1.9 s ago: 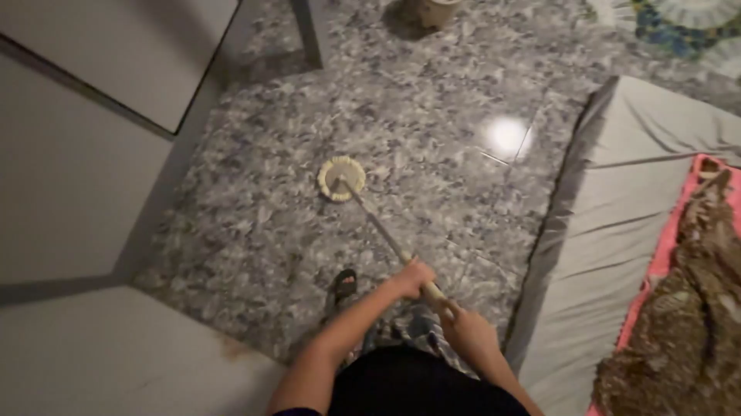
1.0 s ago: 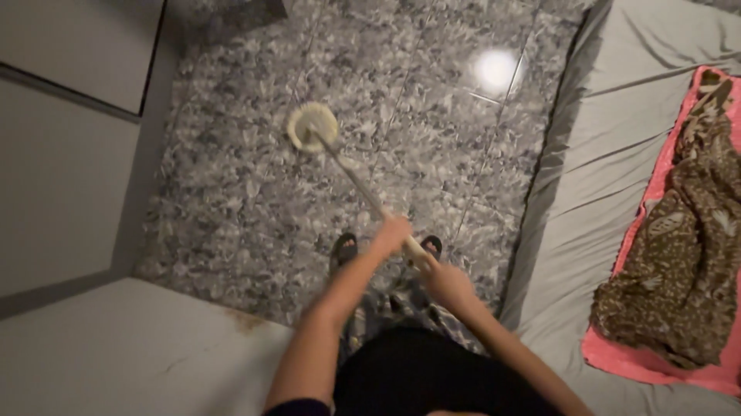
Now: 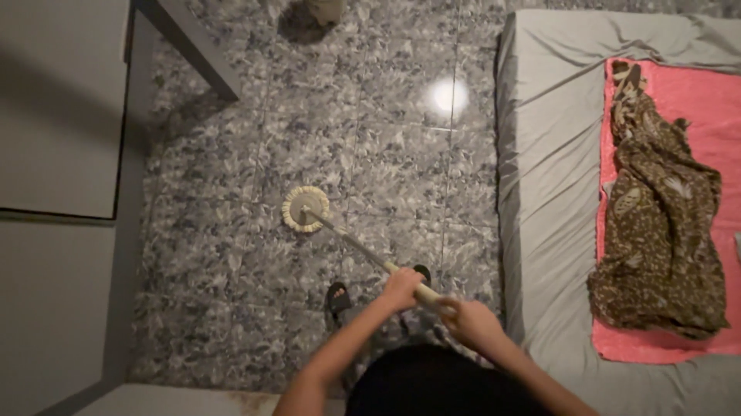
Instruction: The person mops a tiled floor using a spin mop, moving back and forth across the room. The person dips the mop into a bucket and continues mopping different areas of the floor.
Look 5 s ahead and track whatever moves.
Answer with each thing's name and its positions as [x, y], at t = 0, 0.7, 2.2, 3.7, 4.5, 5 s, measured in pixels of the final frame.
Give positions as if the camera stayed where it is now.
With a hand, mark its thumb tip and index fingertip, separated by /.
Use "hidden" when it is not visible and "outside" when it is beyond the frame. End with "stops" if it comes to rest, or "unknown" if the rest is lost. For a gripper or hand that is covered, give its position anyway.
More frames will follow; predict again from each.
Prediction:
spin mop with round cream head: [357, 245] [291, 211] [294, 209] [340, 303] [304, 252] [275, 194]
left hand: [418, 297]/[425, 280] [333, 250]/[337, 241] [345, 257]/[352, 248] [377, 372]/[387, 359] [329, 317]/[340, 304] [294, 252]/[306, 244]
right hand: [441, 318]/[438, 306] [348, 278]/[347, 264] [349, 284]/[352, 271] outside/[390, 407] [324, 346]/[332, 338] [281, 281]/[289, 276]

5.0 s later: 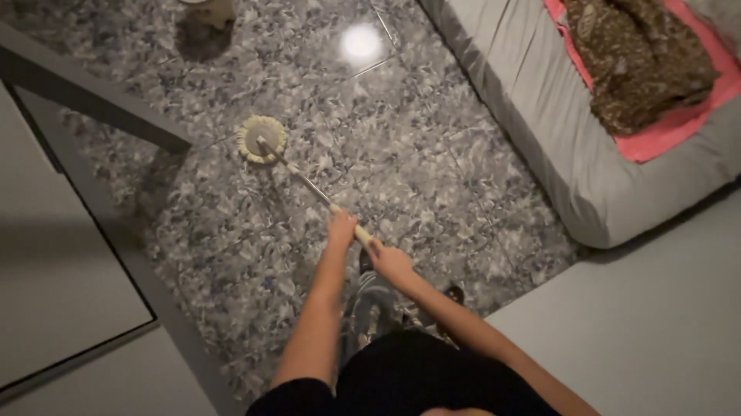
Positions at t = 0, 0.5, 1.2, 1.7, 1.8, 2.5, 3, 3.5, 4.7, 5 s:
spin mop with round cream head: [309, 185] [401, 242] [434, 250] [365, 187] [353, 176] [401, 223] [458, 264] [420, 229] [402, 210] [445, 249]
left hand: [355, 229]/[360, 216] [461, 294]/[464, 277] [488, 315]/[490, 297] [406, 237]/[411, 229] [394, 221]/[399, 218] [435, 274]/[439, 264] [500, 321]/[501, 306] [453, 286]/[460, 274] [437, 264]/[443, 251] [492, 308]/[493, 297]
right hand: [369, 251]/[371, 245] [492, 319]/[488, 309] [532, 337]/[525, 325] [424, 263]/[426, 259] [405, 252]/[407, 248] [466, 306]/[465, 295] [555, 366]/[554, 345] [484, 316]/[483, 305] [466, 295]/[466, 285] [542, 353]/[537, 337]

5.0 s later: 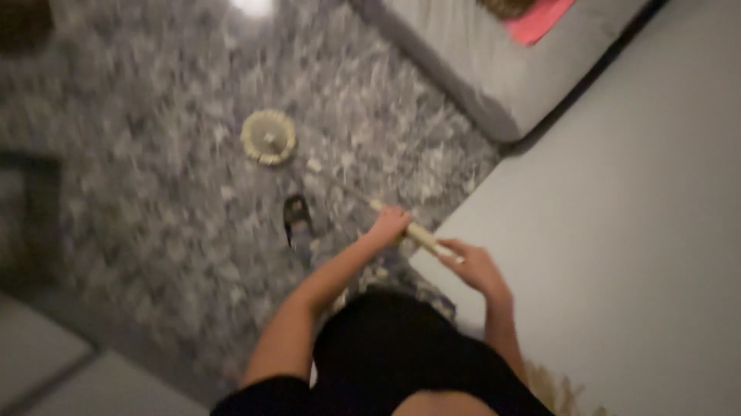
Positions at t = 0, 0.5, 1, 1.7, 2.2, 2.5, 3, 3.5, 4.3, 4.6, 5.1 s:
spin mop with round cream head: [343, 186] [350, 187] [278, 148] [215, 108] [288, 157] [316, 175] [291, 155] [222, 97] [304, 155] [356, 183] [352, 177]
left hand: [411, 228]/[410, 217] [414, 234]/[417, 216] [341, 199]/[344, 185] [277, 163]/[280, 146] [348, 210]/[347, 190] [373, 226]/[372, 209] [347, 204]/[347, 188] [290, 155]/[289, 137] [372, 207]/[373, 189] [417, 231]/[419, 216] [406, 222]/[409, 208]
right hand: [442, 255]/[439, 242] [445, 256]/[444, 242] [351, 220]/[352, 210] [275, 179]/[282, 171] [366, 229]/[370, 219] [395, 255]/[395, 240] [362, 226]/[359, 214] [289, 162]/[288, 154] [388, 230]/[385, 219] [450, 256]/[445, 243] [436, 239]/[430, 230]

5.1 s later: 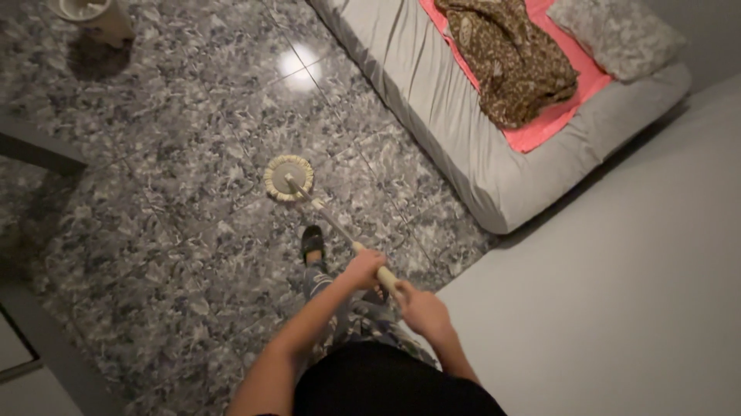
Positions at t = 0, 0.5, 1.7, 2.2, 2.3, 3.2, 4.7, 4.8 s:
spin mop with round cream head: [335, 224] [294, 169] [324, 187] [356, 209] [359, 210] [285, 106] [370, 204] [361, 200]
left hand: [380, 279]/[384, 266] [336, 227]/[344, 212] [374, 243]/[378, 230] [402, 276]/[402, 256] [409, 277]/[406, 255] [328, 163]/[331, 149] [417, 267]/[420, 258] [406, 272]/[410, 256]
right hand: [398, 296]/[395, 287] [343, 234]/[343, 230] [384, 263]/[386, 252] [420, 280]/[421, 270] [420, 278]/[422, 271] [329, 155]/[333, 156] [437, 276]/[437, 265] [422, 276]/[421, 265]

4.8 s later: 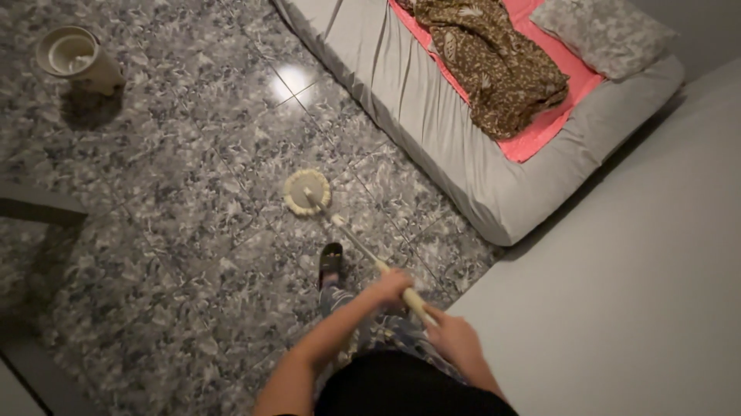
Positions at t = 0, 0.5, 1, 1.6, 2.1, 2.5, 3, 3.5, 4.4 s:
spin mop with round cream head: [357, 242] [297, 176] [285, 156] [379, 218] [370, 210] [320, 149] [306, 139] [384, 211] [350, 188]
left hand: [409, 310]/[412, 292] [343, 228]/[349, 217] [328, 208]/[334, 200] [425, 283]/[429, 271] [414, 266]/[419, 261] [362, 197]/[364, 187] [345, 190]/[350, 181] [435, 266]/[437, 256] [391, 231]/[391, 223]
right hand: [424, 322]/[423, 308] [344, 239]/[346, 231] [332, 219]/[335, 210] [457, 291]/[453, 275] [438, 285]/[435, 276] [374, 202]/[373, 199] [354, 196]/[353, 189] [470, 279]/[467, 270] [414, 246]/[414, 242]

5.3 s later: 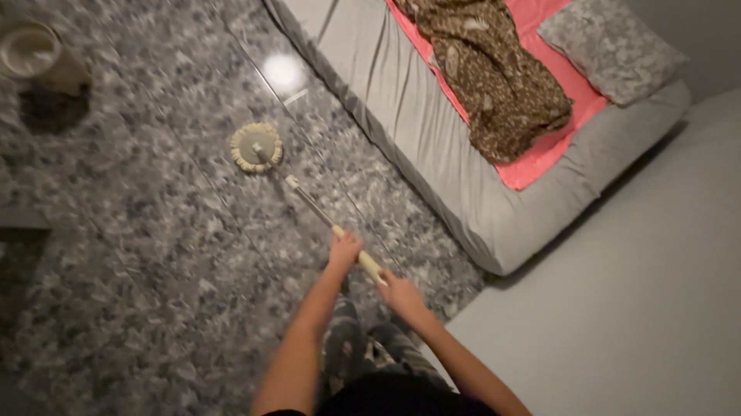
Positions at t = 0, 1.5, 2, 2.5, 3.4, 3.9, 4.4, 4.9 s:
spin mop with round cream head: [313, 205] [297, 189] [288, 187] [346, 250] [361, 271] [288, 197] [271, 181] [324, 238]
left hand: [360, 253]/[364, 241] [336, 232]/[338, 215] [333, 240]/[338, 221] [399, 299]/[401, 282] [410, 325]/[414, 309] [333, 245]/[337, 230] [320, 229]/[322, 217] [377, 287]/[376, 269]
right hand: [378, 286]/[380, 277] [349, 253]/[350, 248] [340, 253]/[344, 248] [416, 325]/[420, 317] [430, 354]/[426, 344] [342, 264]/[340, 258] [324, 251]/[325, 246] [393, 315]/[391, 303]

